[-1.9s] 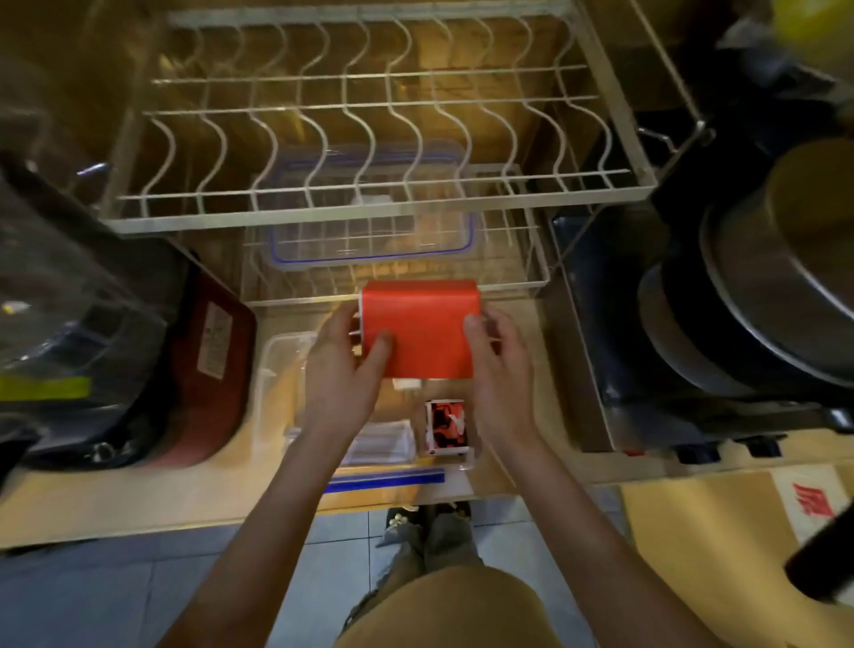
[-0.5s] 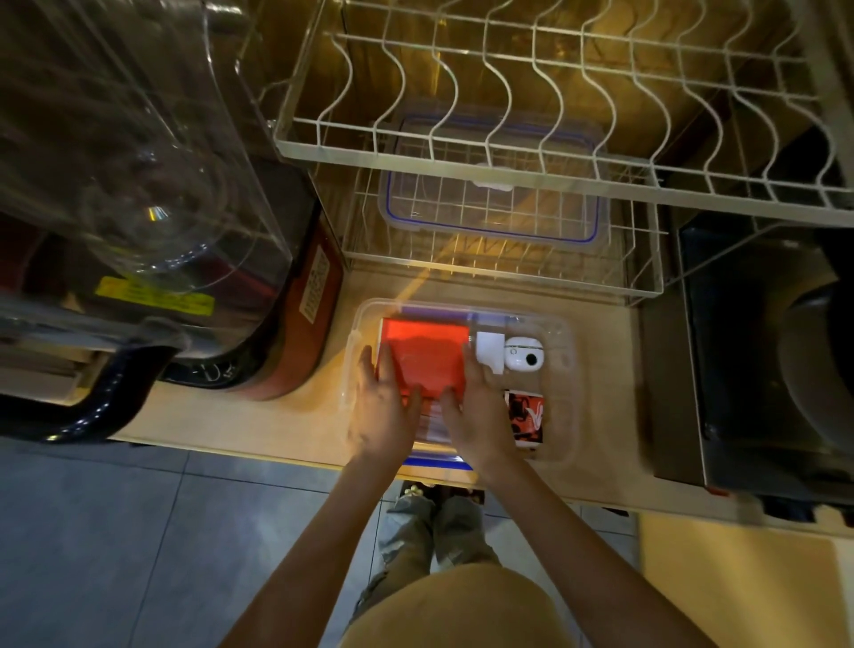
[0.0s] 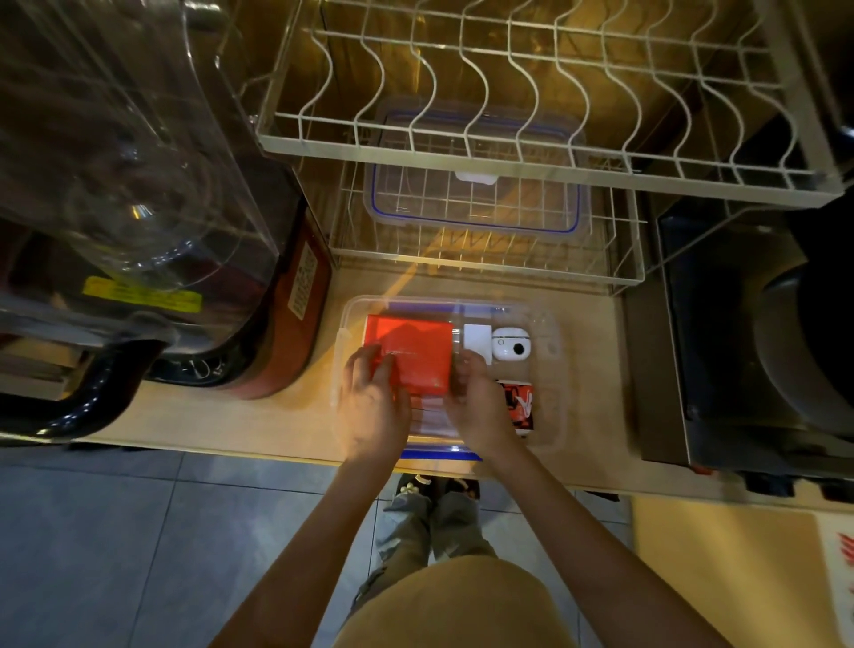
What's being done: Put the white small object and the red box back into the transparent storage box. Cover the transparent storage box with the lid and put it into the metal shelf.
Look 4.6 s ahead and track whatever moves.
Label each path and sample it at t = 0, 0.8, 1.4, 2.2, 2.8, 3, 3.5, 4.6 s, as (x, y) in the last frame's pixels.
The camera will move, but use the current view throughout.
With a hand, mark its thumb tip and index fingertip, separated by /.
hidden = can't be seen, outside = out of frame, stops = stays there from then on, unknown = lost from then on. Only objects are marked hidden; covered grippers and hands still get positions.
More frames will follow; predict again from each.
clear lid with blue rim: (476, 174) (476, 174) (476, 174) (476, 174) (476, 172) (475, 176) (482, 218) (454, 344)
left hand: (398, 386)/(390, 359) (408, 386)/(396, 351) (401, 387)/(397, 353) (401, 384)/(395, 350) (407, 227)/(399, 206) (399, 227)/(394, 206) (390, 247)/(390, 233) (344, 319)/(340, 308)
right hand: (442, 390)/(444, 358) (461, 422)/(432, 396) (480, 399)/(458, 394) (490, 395)/(482, 399) (578, 258)/(577, 197) (567, 280)/(557, 236) (592, 290)/(594, 272) (564, 321)/(556, 314)

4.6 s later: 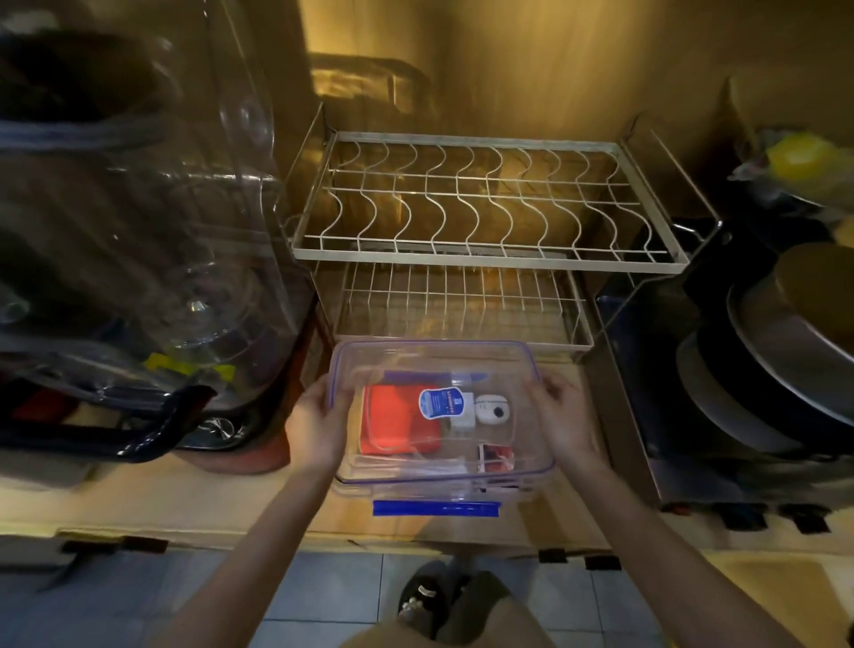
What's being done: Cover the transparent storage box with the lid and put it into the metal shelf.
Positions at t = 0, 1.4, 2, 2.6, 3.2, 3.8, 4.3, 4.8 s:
red box: (400, 418) (400, 418) (400, 418) (400, 418) (400, 418) (400, 418) (410, 421) (433, 331)
clear lid with blue rim: (440, 408) (439, 428) (441, 429) (440, 426) (441, 425) (441, 424) (449, 410) (492, 318)
transparent storage box with blue clips: (438, 441) (438, 441) (438, 441) (438, 441) (438, 441) (440, 436) (449, 443) (493, 386)
left hand: (347, 382)/(343, 377) (354, 395)/(340, 396) (355, 398)/(341, 396) (356, 395)/(342, 399) (356, 395)/(339, 393) (358, 395)/(338, 394) (366, 383)/(348, 390) (384, 285)/(361, 320)
right hand: (528, 376)/(522, 374) (411, 372)/(449, 387) (416, 376)/(449, 367) (425, 523)/(439, 449) (439, 504)/(433, 457) (499, 422)/(546, 400) (512, 407)/(528, 422) (588, 320)/(616, 348)

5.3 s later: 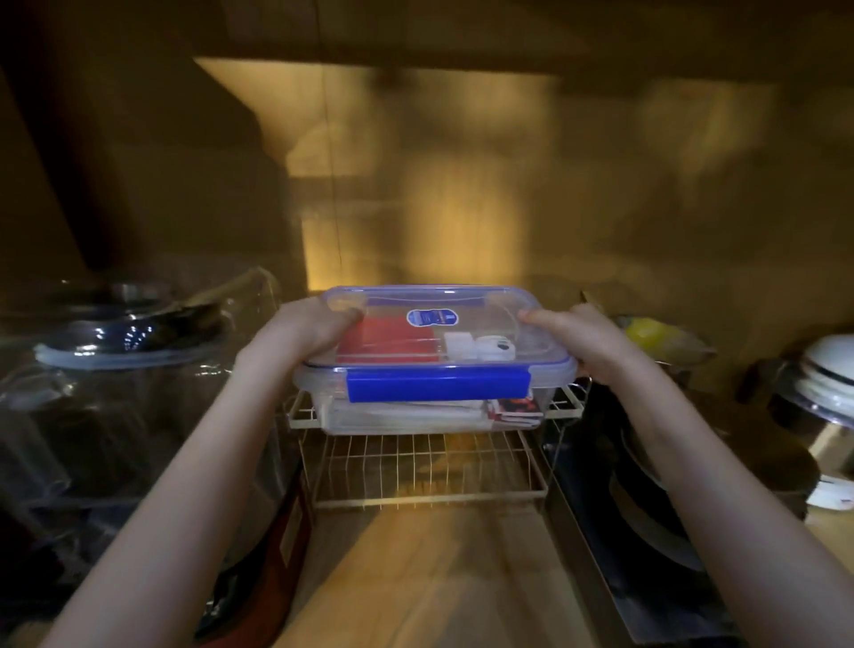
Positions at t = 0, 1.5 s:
red box: (387, 339) (375, 324)
clear lid with blue rim: (432, 325) (395, 310)
transparent storage box with blue clips: (434, 370) (397, 328)
left hand: (361, 305)/(338, 329) (393, 307)/(378, 290)
right hand: (516, 313)/(524, 336) (457, 306)/(456, 322)

